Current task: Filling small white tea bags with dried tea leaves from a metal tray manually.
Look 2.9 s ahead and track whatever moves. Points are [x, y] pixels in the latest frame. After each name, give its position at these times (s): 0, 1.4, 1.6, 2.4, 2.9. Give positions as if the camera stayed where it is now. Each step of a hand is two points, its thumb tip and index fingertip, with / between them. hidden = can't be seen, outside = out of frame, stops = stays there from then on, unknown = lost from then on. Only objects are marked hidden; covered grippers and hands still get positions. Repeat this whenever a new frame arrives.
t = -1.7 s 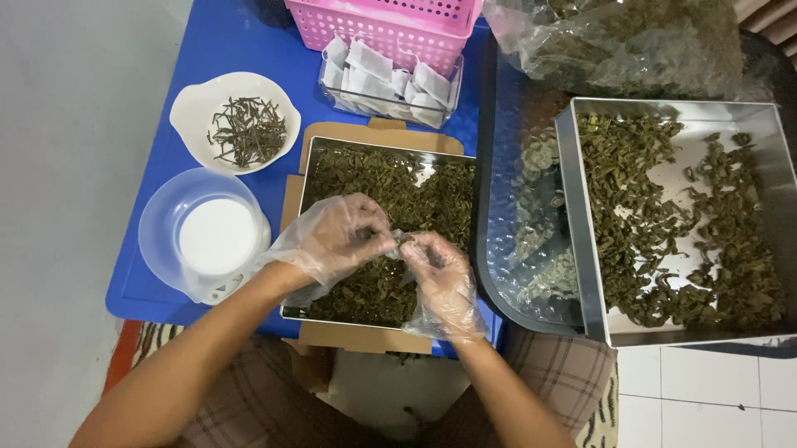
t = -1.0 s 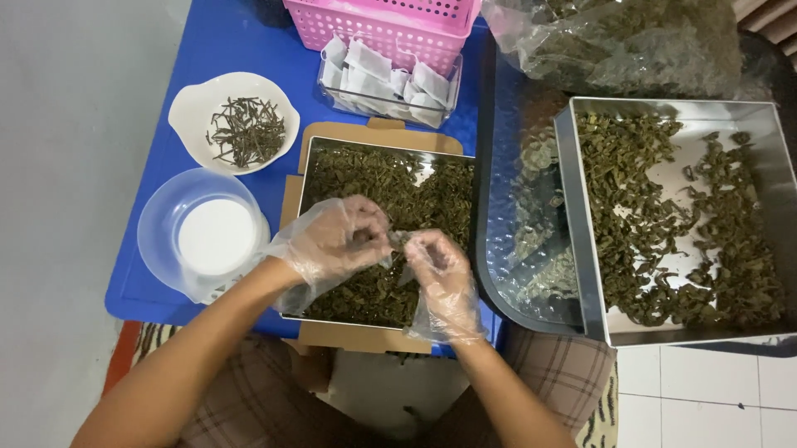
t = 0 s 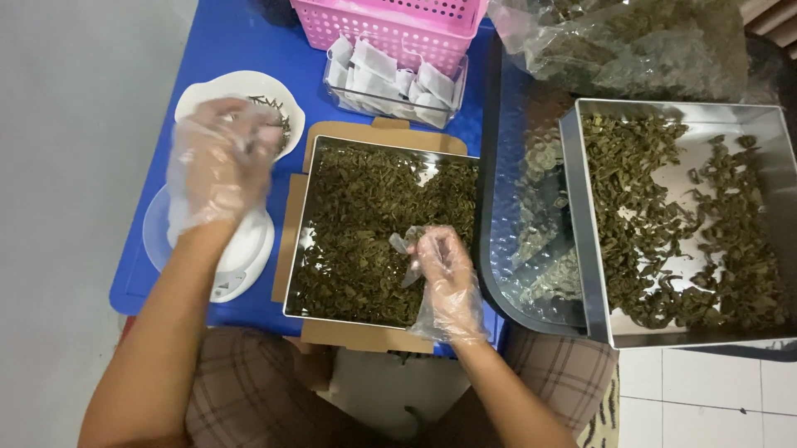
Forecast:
left hand: [273, 132]/[268, 118] [364, 213]/[352, 208] [346, 204]/[351, 184] [353, 217]/[346, 220] [374, 227]/[373, 232]
right hand: [425, 240]/[423, 245] [471, 204]/[455, 185] [410, 223]/[420, 228] [406, 262]/[413, 255] [402, 259]/[403, 230]

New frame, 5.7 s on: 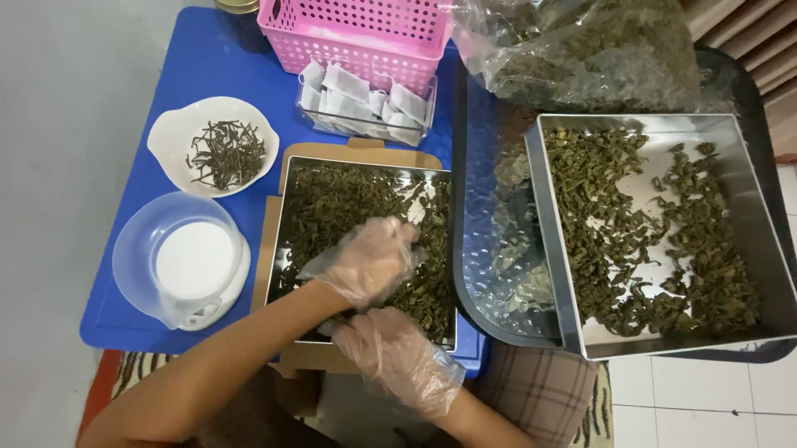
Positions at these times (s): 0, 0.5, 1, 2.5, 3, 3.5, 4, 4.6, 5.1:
left hand: [409, 238]/[400, 242] [429, 294]/[418, 276] [379, 240]/[383, 236] [354, 212]/[358, 200] [355, 221]/[360, 213] [379, 249]/[366, 252] [385, 242]/[368, 243] [374, 237]/[361, 239] [380, 238]/[367, 240]
right hand: [346, 335]/[345, 331] [341, 341]/[329, 334] [330, 351]/[334, 346] [426, 228]/[434, 236] [393, 237]/[390, 232] [394, 243]/[394, 246] [395, 242]/[395, 249] [384, 249]/[385, 242] [392, 248]/[391, 247]

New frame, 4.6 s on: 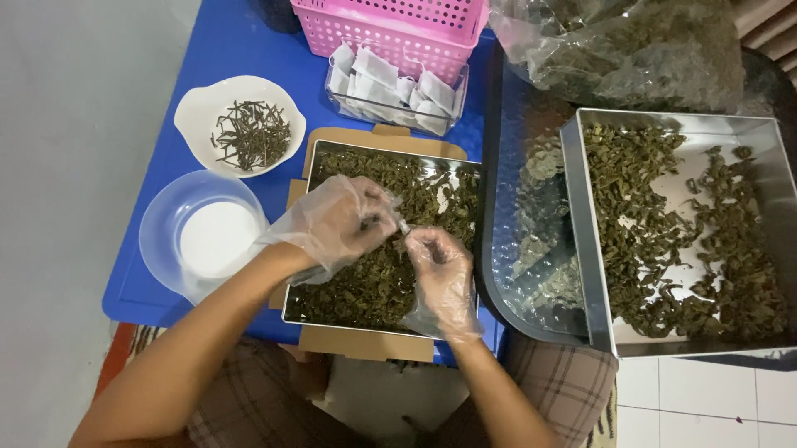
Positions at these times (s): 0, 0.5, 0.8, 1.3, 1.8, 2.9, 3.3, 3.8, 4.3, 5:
dried tea leaf with stem: [402, 231] [406, 231] [407, 229] [402, 222] [400, 245] [401, 248] [396, 238] hidden hidden hidden
left hand: [395, 230]/[381, 231] [401, 231]/[386, 232] [400, 220]/[386, 230] [393, 221]/[382, 225] [392, 249]/[389, 237] [378, 242]/[360, 235] [391, 237]/[383, 223] [250, 141]/[234, 126] [386, 236]/[365, 230] [378, 254]/[372, 253]
right hand: [403, 242]/[404, 234] [410, 241]/[410, 240] [414, 236]/[414, 238] [404, 250]/[416, 223] [411, 251]/[416, 233] [410, 245]/[410, 252] [401, 249]/[405, 240] [393, 251]/[399, 234] [402, 252]/[419, 223] [402, 248]/[417, 226]

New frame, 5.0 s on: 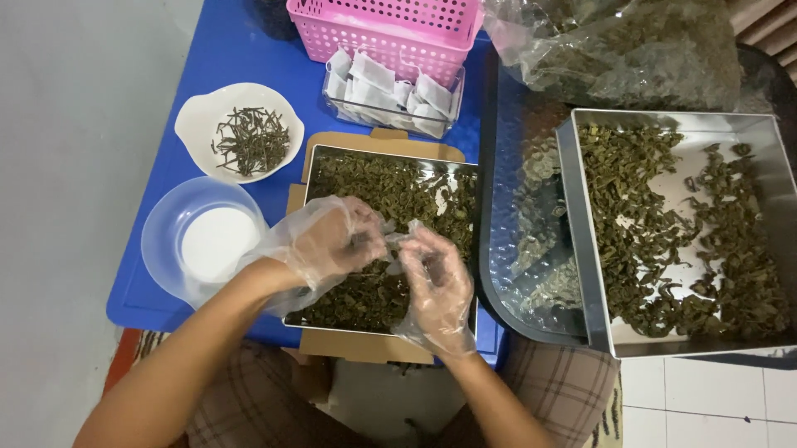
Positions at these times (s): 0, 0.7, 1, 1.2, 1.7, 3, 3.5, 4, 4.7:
dried tea leaf with stem: hidden hidden hidden hidden [411, 215] [390, 236] [388, 240] [409, 230] [394, 238]
left hand: [378, 258]/[371, 257] [331, 218]/[320, 215] [316, 230]/[302, 231] [309, 245]/[312, 236] [315, 188]/[334, 196] [373, 228]/[375, 239] [383, 230]/[369, 244] [373, 240]/[348, 246] [389, 226]/[378, 232]
right hand: [401, 252]/[416, 230] [435, 290]/[403, 228] [428, 221]/[425, 196] [413, 215]/[421, 213] [410, 222]/[410, 216] [394, 245]/[397, 244] [398, 241]/[395, 246] [410, 231]/[406, 243] [392, 243]/[398, 236]

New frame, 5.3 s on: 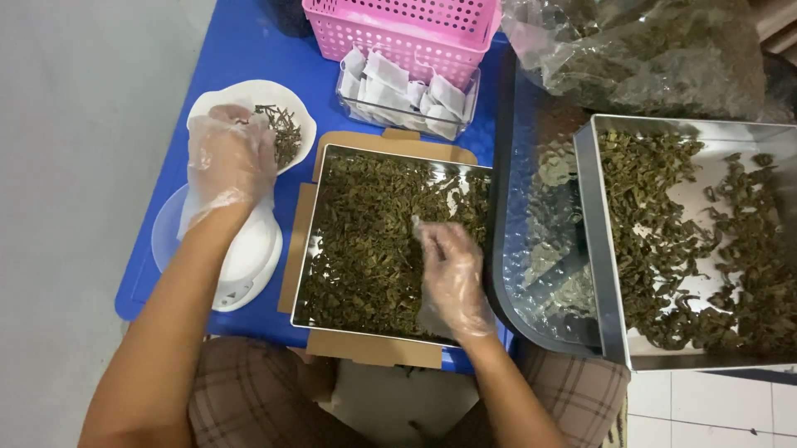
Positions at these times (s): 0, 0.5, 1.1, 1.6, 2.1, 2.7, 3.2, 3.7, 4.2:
dried tea leaf with stem: hidden [407, 253] [407, 241] [403, 229] [398, 240] [399, 225] [408, 236] stops
left hand: [275, 133]/[256, 122] [375, 194]/[369, 193] [407, 239]/[394, 238] [399, 226]/[380, 229] [403, 221]/[388, 229] [393, 217]/[375, 223] [405, 227]/[381, 239] [401, 233]/[388, 239] [406, 231]/[394, 238]
right hand: [419, 238]/[413, 235] [405, 264]/[411, 262] [406, 255]/[406, 257] [406, 245]/[408, 243] [404, 250]/[405, 253] [405, 240]/[413, 214] [420, 242]/[413, 239] [418, 241]/[413, 247] [414, 247]/[408, 252]

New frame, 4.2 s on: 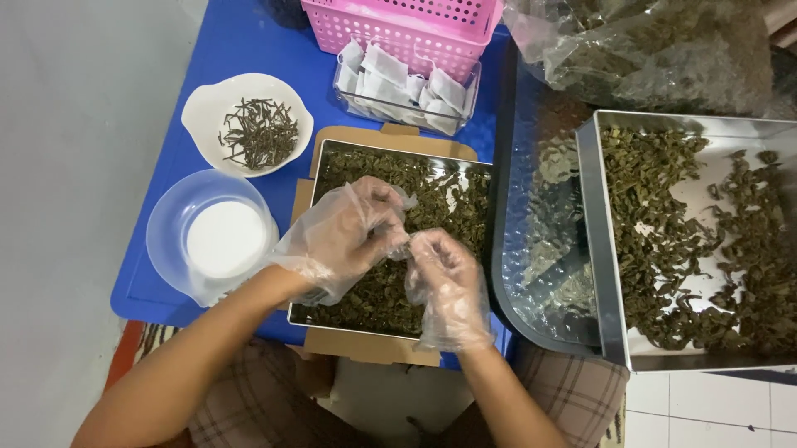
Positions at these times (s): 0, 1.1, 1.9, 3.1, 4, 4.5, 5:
left hand: [406, 229]/[394, 236] [411, 232]/[396, 240] [411, 236]/[403, 244] [402, 222]/[393, 247] [402, 234]/[394, 242] [401, 252]/[398, 254] [396, 247]/[401, 233]

